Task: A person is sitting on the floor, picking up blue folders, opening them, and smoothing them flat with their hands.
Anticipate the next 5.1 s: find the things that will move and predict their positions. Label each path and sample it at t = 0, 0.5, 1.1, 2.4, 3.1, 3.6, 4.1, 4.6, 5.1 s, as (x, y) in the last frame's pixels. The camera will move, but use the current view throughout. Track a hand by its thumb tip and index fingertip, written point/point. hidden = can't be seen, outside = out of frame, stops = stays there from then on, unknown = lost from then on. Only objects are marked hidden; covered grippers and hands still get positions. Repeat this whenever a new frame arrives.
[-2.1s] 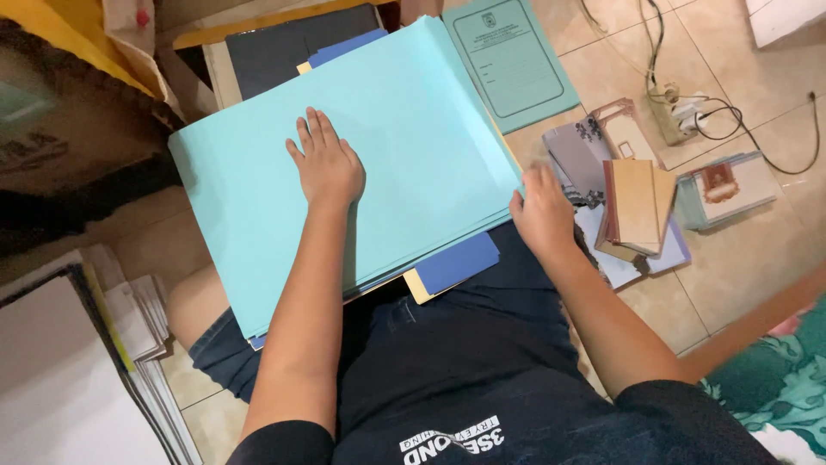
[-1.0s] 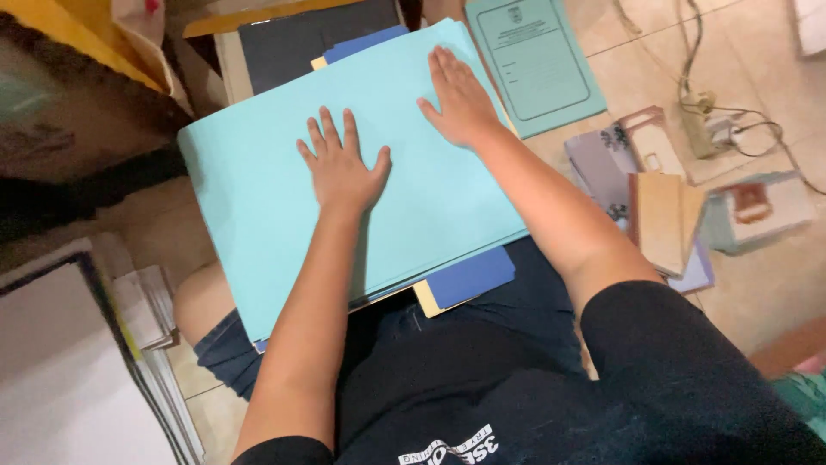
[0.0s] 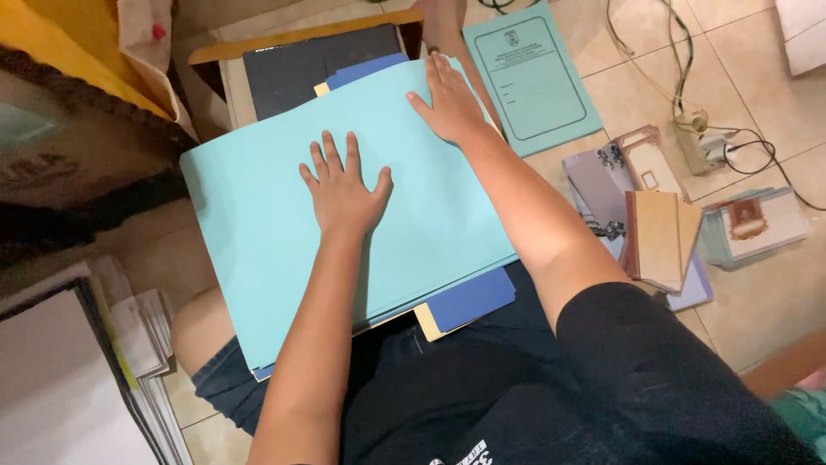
left hand: (383, 171)/(345, 137) (378, 164)/(348, 136) (380, 166)/(350, 137) (356, 165)/(344, 136) (361, 165)/(343, 134) (359, 164)/(343, 135) (412, 218)/(391, 184) (360, 137)/(332, 112) (363, 161)/(346, 133)
right hand: (414, 96)/(432, 57) (456, 211)/(478, 167) (404, 117)/(426, 82) (416, 194)/(432, 154) (449, 156)/(460, 118) (413, 143)/(438, 101) (372, 117)/(383, 81) (392, 230)/(406, 183) (425, 133)/(452, 100)

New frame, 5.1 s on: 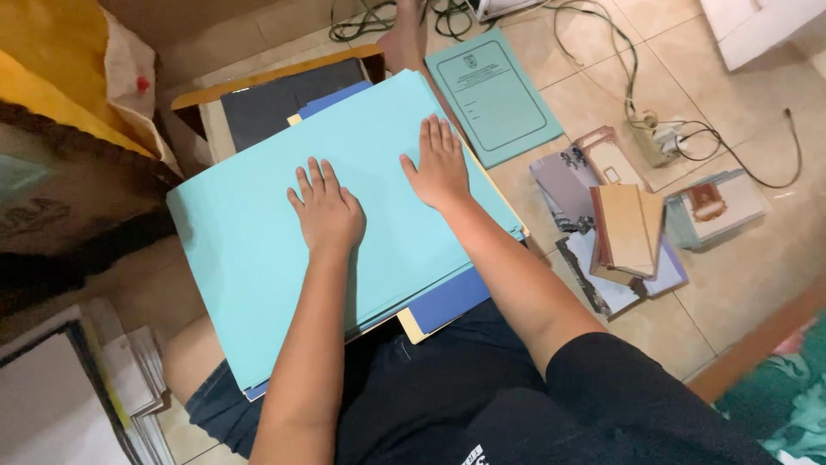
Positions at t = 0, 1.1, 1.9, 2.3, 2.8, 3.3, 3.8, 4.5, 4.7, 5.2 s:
light blue paper folder: (343, 222) (342, 217) (348, 210) (349, 205) (353, 200) (353, 206) (280, 254) (280, 254) (280, 254) hidden
light blue paper folder with printed cover: (492, 98) (492, 98) (492, 98) (492, 98) (508, 91) (501, 84) (429, 159) (396, 165) (388, 182) (368, 207)
left hand: (343, 190)/(325, 165) (344, 192)/(321, 162) (347, 188)/(325, 160) (348, 188)/(325, 158) (348, 190)/(325, 157) (347, 194)/(324, 162) (351, 201)/(363, 181) (345, 216)/(328, 176) (335, 216)/(312, 176) (360, 233)/(332, 196)
right hand: (400, 158)/(422, 124) (413, 180)/(435, 138) (460, 240)/(458, 205) (503, 153)/(502, 147) (488, 154)/(495, 145) (503, 132)/(503, 139) (423, 234)/(413, 226) (469, 193)/(472, 165) (468, 193)/(475, 157) (455, 201)/(459, 166)

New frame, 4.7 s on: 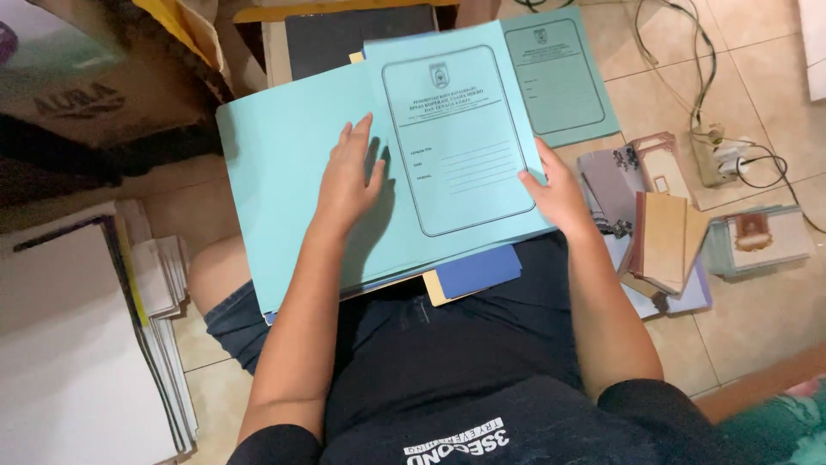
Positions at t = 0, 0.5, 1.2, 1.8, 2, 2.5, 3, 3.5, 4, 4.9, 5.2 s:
light blue paper folder with printed cover: (452, 137) (422, 162) (447, 158) (426, 150) (391, 164) (399, 169) (402, 166) (411, 149) (407, 179) stops
left hand: (380, 167)/(367, 120) (399, 190)/(379, 147) (403, 188)/(382, 147) (373, 172)/(378, 146) (317, 155)/(321, 130) (368, 173)/(360, 150) (398, 178)/(383, 147) (374, 95)/(351, 68) (391, 162)/(379, 133) (393, 162)/(381, 134) (398, 164)/(386, 134)
right hand: (519, 174)/(534, 138) (504, 179)/(516, 144) (503, 181)/(516, 151) (434, 175)/(434, 148) (395, 217)/(386, 172) (398, 204)/(395, 160) (417, 186)/(401, 160) (422, 184)/(408, 157) (462, 188)/(457, 154) (522, 223)/(528, 212) (551, 214)/(554, 205)

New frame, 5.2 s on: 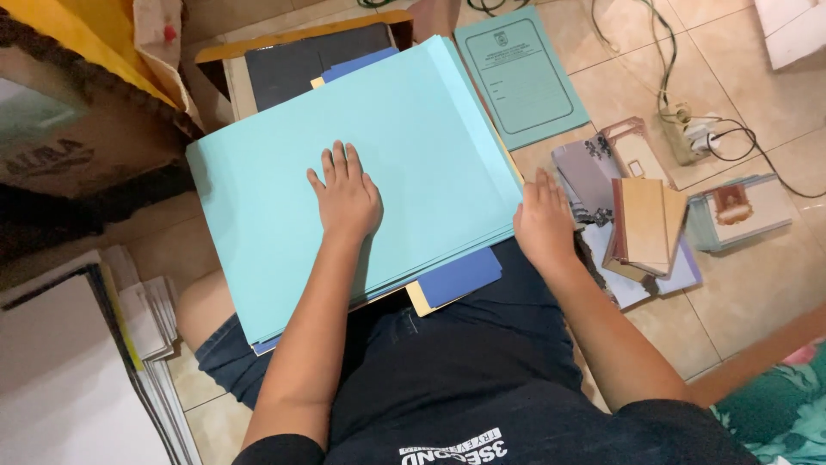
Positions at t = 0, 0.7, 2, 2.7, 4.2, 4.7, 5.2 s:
left hand: (366, 178)/(351, 151) (381, 174)/(350, 148) (383, 170)/(352, 145) (379, 168)/(349, 143) (370, 174)/(349, 149) (315, 176)/(308, 148) (313, 174)/(305, 149)
right hand: (521, 207)/(523, 199) (459, 203)/(465, 163) (407, 96)/(424, 65) (445, 192)/(457, 151) (406, 150)/(417, 110) (341, 179)/(328, 146) (351, 207)/(336, 173)

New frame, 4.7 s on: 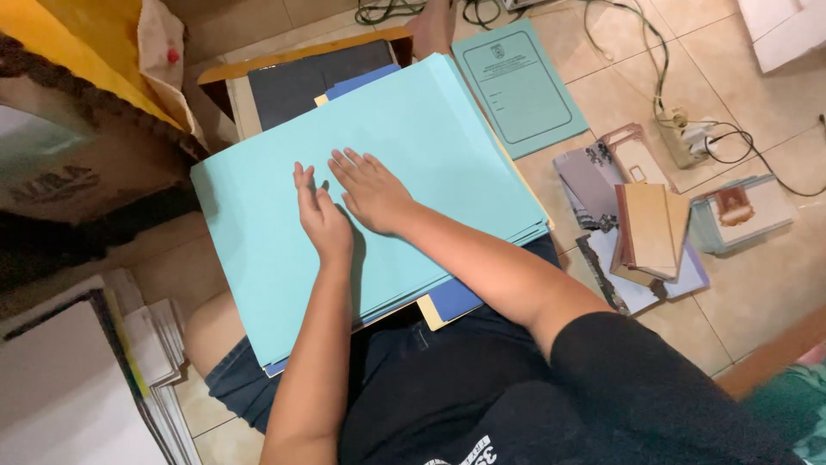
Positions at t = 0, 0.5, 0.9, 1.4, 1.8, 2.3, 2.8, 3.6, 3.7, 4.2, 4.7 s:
left hand: (320, 194)/(311, 167) (317, 192)/(308, 168) (319, 192)/(309, 169) (352, 196)/(347, 175) (349, 135)/(328, 113) (336, 160)/(328, 138) (328, 161)/(319, 139) (378, 158)/(359, 131) (355, 134)/(335, 112) (340, 163)/(327, 138) (345, 164)/(332, 139)
right hand: (345, 196)/(331, 163) (356, 225)/(340, 191) (338, 199)/(321, 167) (373, 144)/(373, 111) (390, 176)/(386, 144) (377, 219)/(365, 181) (341, 150)/(320, 121) (397, 140)/(403, 104) (397, 140)/(401, 107) (381, 189)/(382, 149) (367, 135)/(356, 104)

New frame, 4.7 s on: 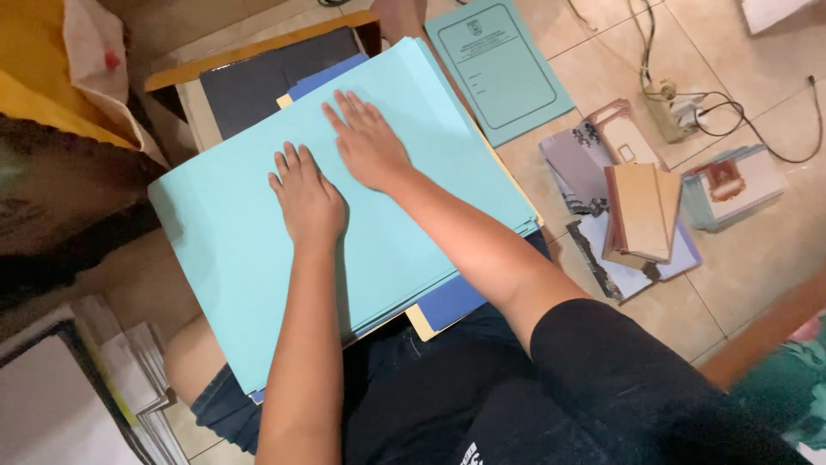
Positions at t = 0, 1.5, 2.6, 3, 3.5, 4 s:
left hand: (318, 176)/(302, 150) (294, 161)/(276, 139) (312, 166)/(298, 140) (361, 189)/(333, 164) (315, 140)/(287, 117) (298, 167)/(288, 141)
right hand: (340, 143)/(325, 109) (353, 257)/(334, 221) (357, 165)/(347, 130) (377, 156)/(376, 121) (376, 158)/(375, 123) (357, 251)/(342, 213)

